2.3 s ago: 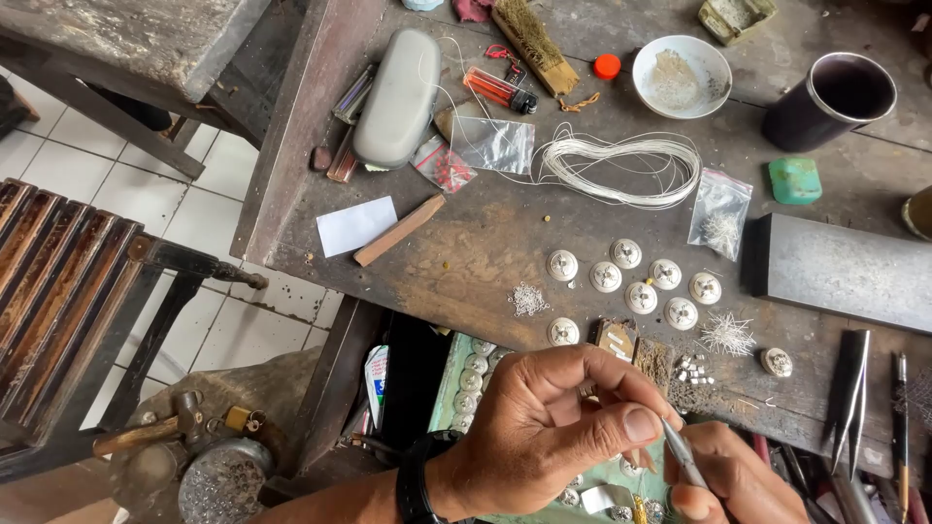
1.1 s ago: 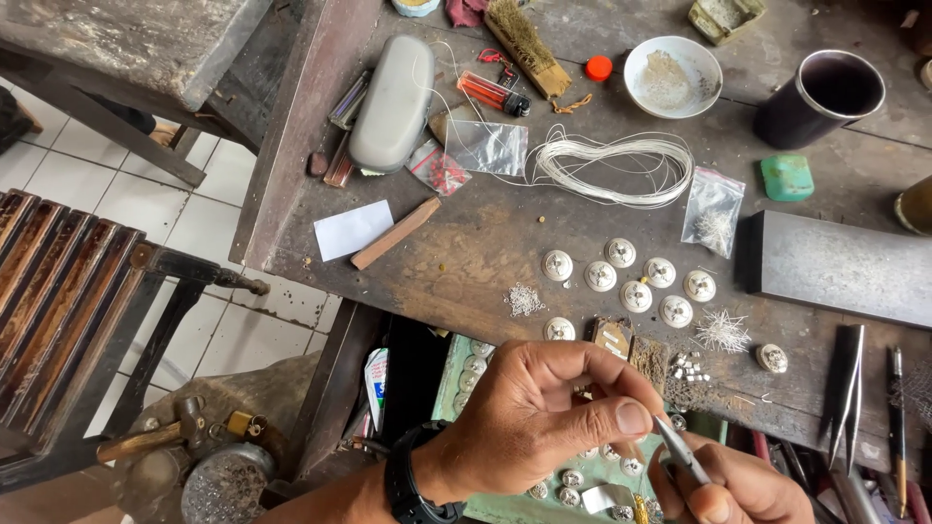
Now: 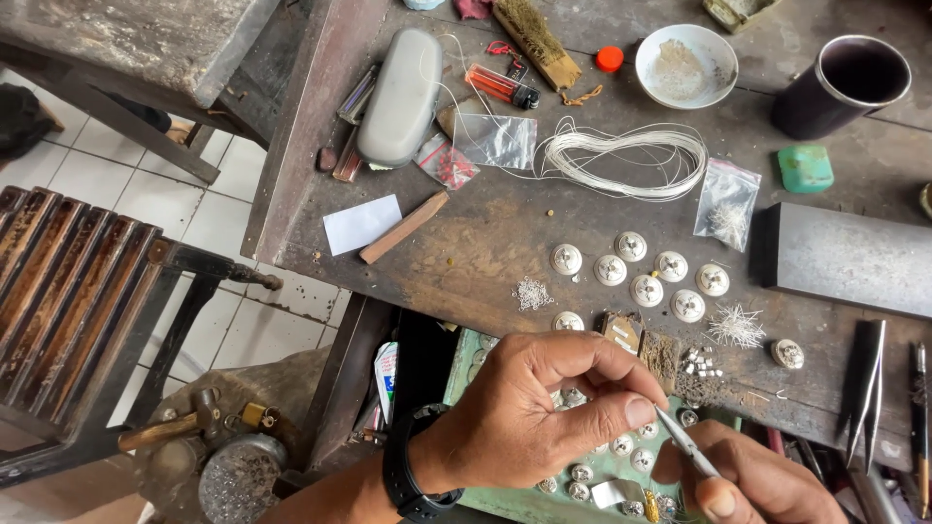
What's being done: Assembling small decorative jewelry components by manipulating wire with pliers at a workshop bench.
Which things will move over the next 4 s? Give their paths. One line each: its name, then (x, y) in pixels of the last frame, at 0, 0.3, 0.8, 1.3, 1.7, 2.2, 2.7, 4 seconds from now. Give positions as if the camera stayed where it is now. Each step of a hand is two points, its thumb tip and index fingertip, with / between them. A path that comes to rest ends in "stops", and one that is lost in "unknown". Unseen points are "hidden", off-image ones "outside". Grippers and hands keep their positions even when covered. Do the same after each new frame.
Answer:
steel needle-nose pliers: (689, 445) (698, 461) (714, 468) (717, 463) (700, 452) (693, 459) (689, 462) hidden
left hand: (650, 409)/(655, 406) (651, 407)/(651, 409) (658, 417)/(688, 422) (667, 432)/(688, 417) (664, 424)/(672, 407) (649, 410)/(671, 406) (651, 408)/(675, 412) (649, 400)/(652, 402)
right hand: (706, 478)/(662, 494) (715, 500)/(700, 503) (738, 507)/(728, 518) (735, 503)/(728, 513) (712, 481)/(703, 507) (685, 467)/outside (681, 466)/outside unknown

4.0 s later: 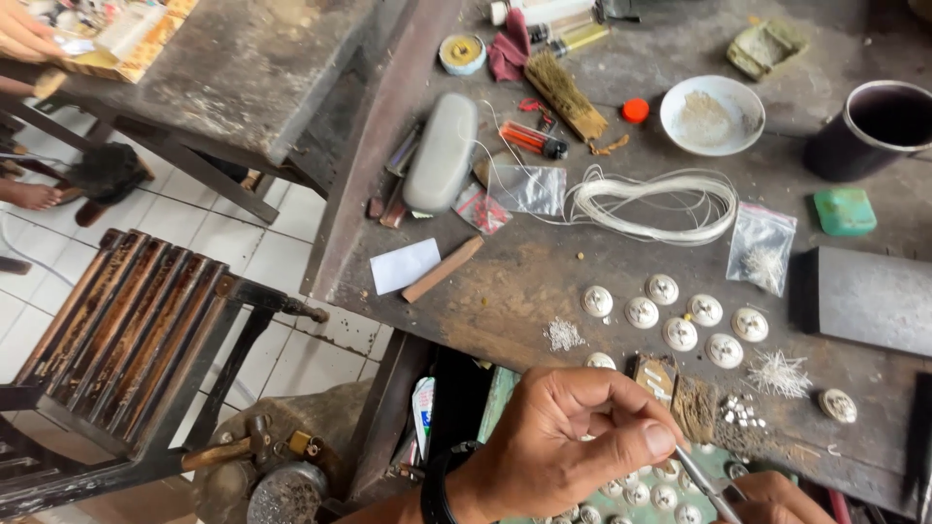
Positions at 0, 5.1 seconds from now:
left hand: (666, 437)/(671, 440) (625, 415)/(643, 429)

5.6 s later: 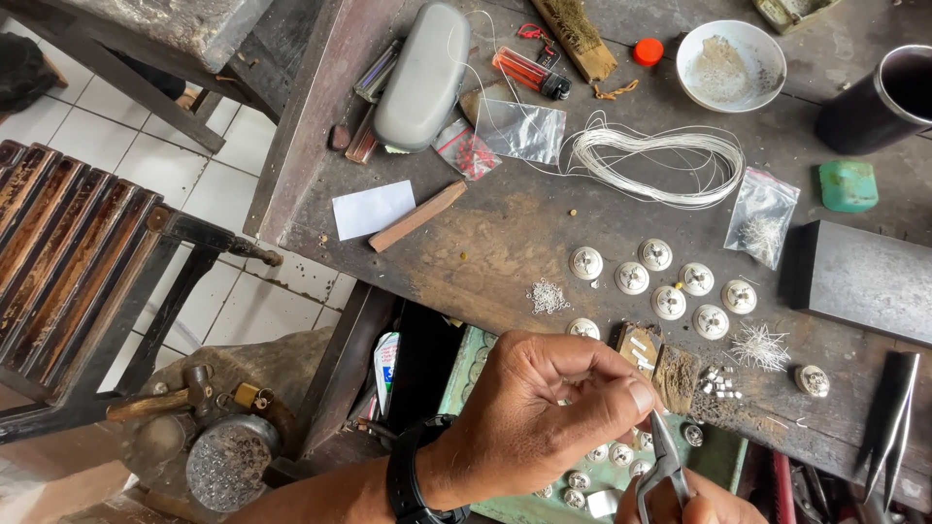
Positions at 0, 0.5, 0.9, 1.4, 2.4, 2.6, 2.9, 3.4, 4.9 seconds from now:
steel needle-nose pliers: hidden (668, 456) (685, 441) (679, 443) (674, 443) (678, 447) (683, 449) (689, 440) (708, 474)
left hand: (647, 392)/(655, 407) (648, 389)/(658, 405) (654, 386)/(671, 389) (656, 387)/(670, 388) (649, 373)/(660, 391) (651, 376)/(662, 394) (657, 387)/(664, 402) (661, 384)/(666, 393) (677, 429)/(691, 420)

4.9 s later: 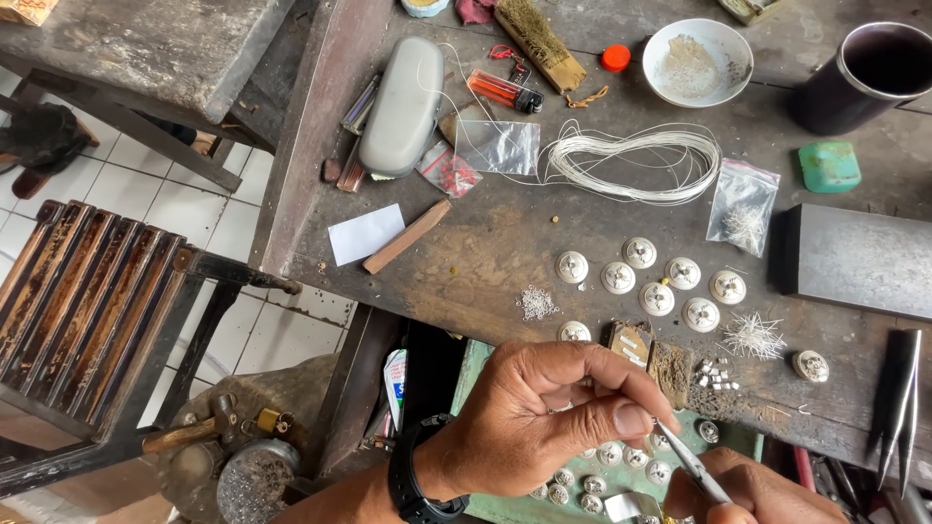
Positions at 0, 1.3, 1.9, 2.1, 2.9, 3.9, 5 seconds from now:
steel needle-nose pliers: (693, 467) (688, 464) (733, 430) (749, 448) outside outside outside
left hand: (645, 423)/(660, 413) (643, 410)/(652, 407) (524, 299)/(535, 306) (516, 297)/(539, 302) (506, 261)/(523, 265) (508, 265)/(526, 272) (511, 264)/(531, 269)
right hand: (709, 489)/outside (697, 484)/outside (737, 486)/outside (762, 500)/outside outside outside outside

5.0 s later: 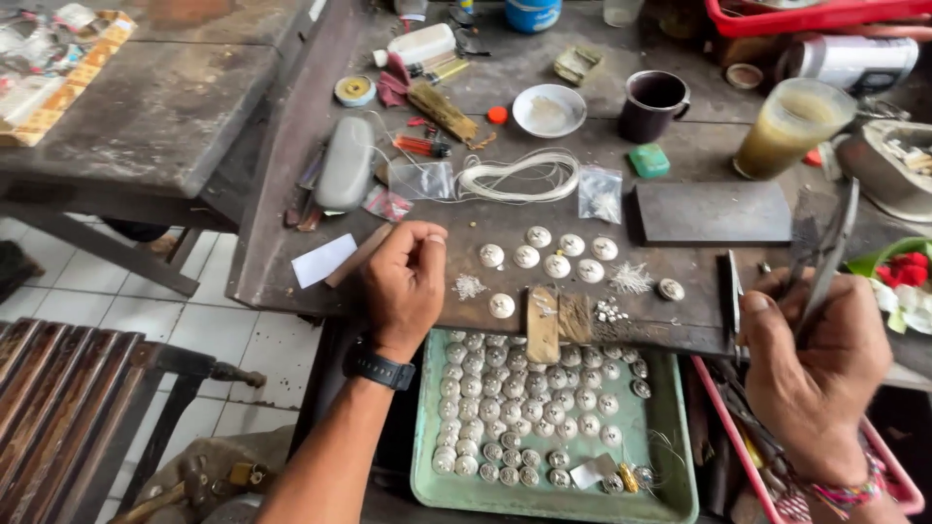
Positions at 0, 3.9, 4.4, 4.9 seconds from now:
steel needle-nose pliers: (827, 256) (830, 249) (832, 251) (836, 230)
right hand: (761, 290)/(795, 317) (790, 303)/(811, 336) (768, 297)/(812, 322) (765, 277)/(809, 301)

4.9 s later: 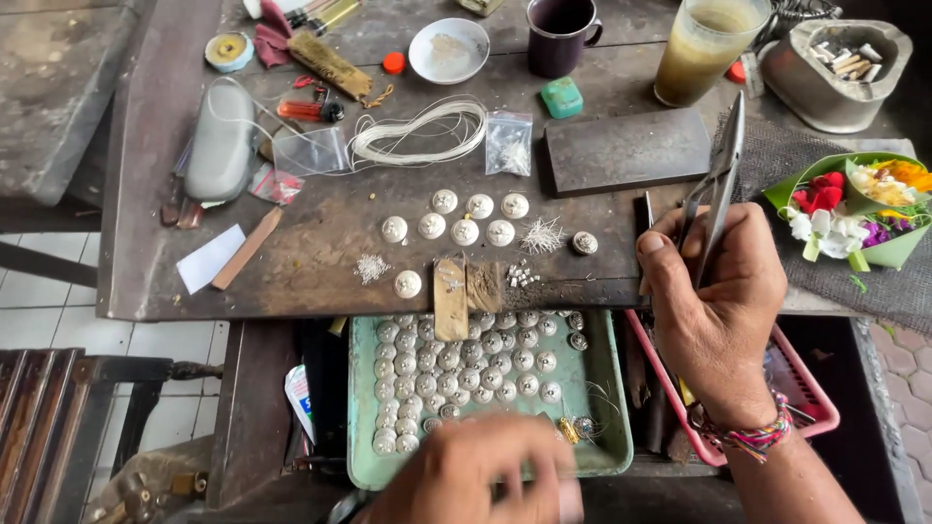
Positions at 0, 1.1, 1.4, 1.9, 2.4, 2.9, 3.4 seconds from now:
steel needle-nose pliers: (722, 172) (775, 173) (762, 172) (769, 170) (773, 176) (565, 273) (597, 325)
left hand: (566, 436)/(551, 430) (592, 267)/(595, 269) (582, 276)/(590, 278) (596, 287)/(618, 262) (597, 284)/(613, 281) (476, 283)/(479, 284) (487, 311)/(497, 299)
right hand: (655, 233)/(697, 258) (677, 223)/(725, 237) (674, 221)/(715, 236) (686, 224)/(730, 243) (686, 229)/(732, 250) (505, 312)/(556, 315) (522, 331)/(526, 345)

